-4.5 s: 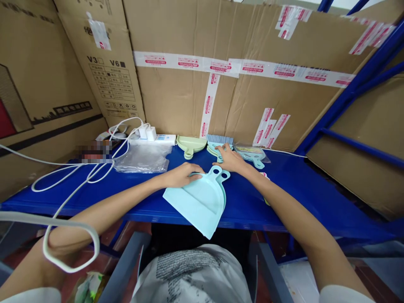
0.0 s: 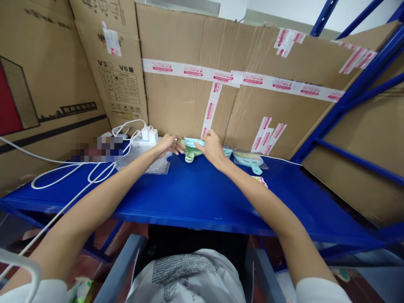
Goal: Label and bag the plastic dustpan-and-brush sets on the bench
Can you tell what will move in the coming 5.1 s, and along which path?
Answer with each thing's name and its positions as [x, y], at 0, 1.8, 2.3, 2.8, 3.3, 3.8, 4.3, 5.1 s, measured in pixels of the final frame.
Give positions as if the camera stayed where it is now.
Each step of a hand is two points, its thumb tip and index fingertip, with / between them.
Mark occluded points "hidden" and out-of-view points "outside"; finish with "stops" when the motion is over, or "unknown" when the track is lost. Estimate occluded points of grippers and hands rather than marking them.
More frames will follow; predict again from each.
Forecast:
light blue dustpan: [248, 160] [248, 160] [248, 160] [248, 160] [246, 160] [270, 153] [240, 169] [233, 173]
light blue hand brush: [248, 158] [248, 158] [248, 158] [248, 158] [246, 159] [270, 151] [241, 167] [235, 172]
clear plastic bag: [250, 158] [250, 158] [250, 158] [250, 158] [246, 159] [264, 149] [235, 169] [228, 174]
yellow-green label card: hidden hidden hidden hidden hidden [263, 145] [226, 164] [216, 168]
left hand: [181, 138]/[183, 140] [192, 162]/[197, 150] [192, 163]/[197, 153] [197, 160]/[198, 150] [197, 152]/[197, 146] [196, 151]/[200, 145] [208, 167]/[220, 163] [207, 165]/[219, 163]
right hand: [196, 143]/[199, 144] [235, 131]/[237, 120] [220, 175]/[211, 158] [222, 157]/[222, 141] [244, 170]/[253, 159] [286, 158]/[285, 147] [255, 169]/[243, 151] [246, 172]/[232, 153]

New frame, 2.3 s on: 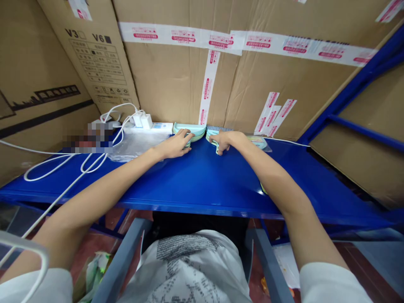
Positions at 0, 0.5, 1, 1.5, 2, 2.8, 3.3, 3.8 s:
light blue dustpan: [258, 143] [258, 143] [248, 143] [276, 133] [238, 151] [229, 157] [233, 156] [239, 162]
light blue hand brush: [258, 141] [258, 141] [248, 141] [276, 131] [240, 149] [232, 155] [235, 155] [241, 160]
clear plastic bag: [261, 144] [261, 144] [248, 141] [270, 128] [232, 152] [226, 159] [226, 159] [230, 165]
yellow-green label card: hidden hidden hidden [268, 125] [226, 147] [214, 152] [216, 154] [222, 158]
left hand: [190, 148]/[195, 138] [195, 145]/[196, 134] [194, 136]/[194, 130] [192, 135]/[196, 128] [205, 152]/[218, 146] [204, 150]/[217, 146] [204, 157]/[220, 144] [205, 159]/[224, 152]
right hand: [220, 159]/[211, 143] [222, 140]/[221, 122] [246, 153]/[256, 141] [294, 138]/[294, 125] [258, 151]/[245, 132] [247, 155]/[232, 135] [238, 144]/[233, 129] [242, 146]/[234, 132]

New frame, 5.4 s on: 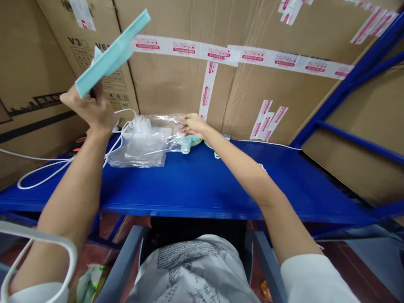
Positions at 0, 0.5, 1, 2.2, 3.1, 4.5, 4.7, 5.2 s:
light blue dustpan: hidden [126, 67] [148, 84] [203, 144] [206, 181] stops
light blue hand brush: hidden hidden [148, 79] [203, 142] [206, 179] stops
clear plastic bag: [158, 135] [142, 146] [137, 150] stops
yellow-green label card: hidden [108, 71] [130, 82] [191, 134] [206, 155] [263, 180] [263, 181] [251, 174]
yellow-green label card: [263, 168] [263, 168] [263, 168] [263, 168] [263, 168] [263, 168] [274, 188] [260, 178]
right hand: [176, 122]/[177, 119] [160, 129]/[163, 123] [124, 162]/[133, 148] [230, 151]/[235, 148] [223, 151]/[219, 148] [251, 172]/[252, 167] [252, 171]/[252, 168] [242, 162]/[245, 159]

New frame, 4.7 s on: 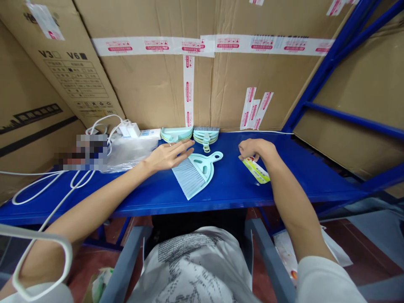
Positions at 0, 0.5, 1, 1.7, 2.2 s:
light blue dustpan: [195, 175] [195, 175] [196, 174] [190, 177] [166, 120]
light blue hand brush: [194, 173] [194, 173] [194, 173] [188, 169] [165, 115]
yellow-green label card: [255, 169] [243, 163] [238, 167] stops
yellow-green label card: [258, 173] [245, 166] hidden hidden hidden
left hand: [185, 153]/[194, 153] [186, 154]/[192, 153] [184, 153]/[191, 153] [166, 131]/[169, 133] [156, 127]/[159, 128]
right hand: [242, 161]/[243, 158] [232, 153]/[235, 150] [210, 155]/[206, 155] [206, 177]/[205, 173] [173, 125]/[177, 125]

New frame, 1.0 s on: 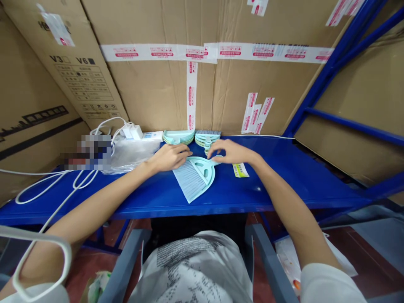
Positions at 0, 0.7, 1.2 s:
light blue dustpan: [196, 178] [191, 180] [168, 123]
light blue hand brush: [195, 176] [189, 172] [167, 119]
left hand: [186, 156]/[192, 156] [168, 134]/[170, 136] [158, 130]/[161, 131]
right hand: [211, 159]/[207, 159] [207, 181]/[205, 177] [175, 128]/[179, 128]

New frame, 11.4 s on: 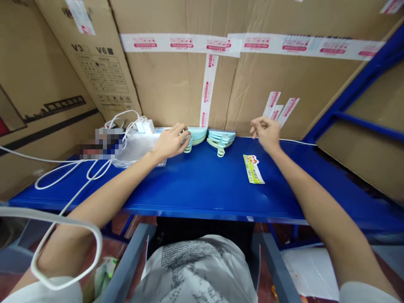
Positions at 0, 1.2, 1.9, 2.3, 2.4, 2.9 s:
light blue dustpan: hidden hidden [201, 126] [220, 173] [228, 173] [240, 177]
light blue dustpan: [197, 133] [195, 133] [192, 113] [216, 168] [226, 169] [219, 158]
left hand: [190, 137]/[189, 136] [191, 139]/[186, 140] [187, 130]/[182, 133] [230, 212]/[224, 213] [234, 209]/[228, 209] [203, 199]/[216, 196]
right hand: [248, 119]/[246, 128] [231, 144]/[227, 128] [254, 127]/[250, 120] [259, 128]/[253, 121] [259, 129]/[252, 122] [252, 144]/[250, 143]

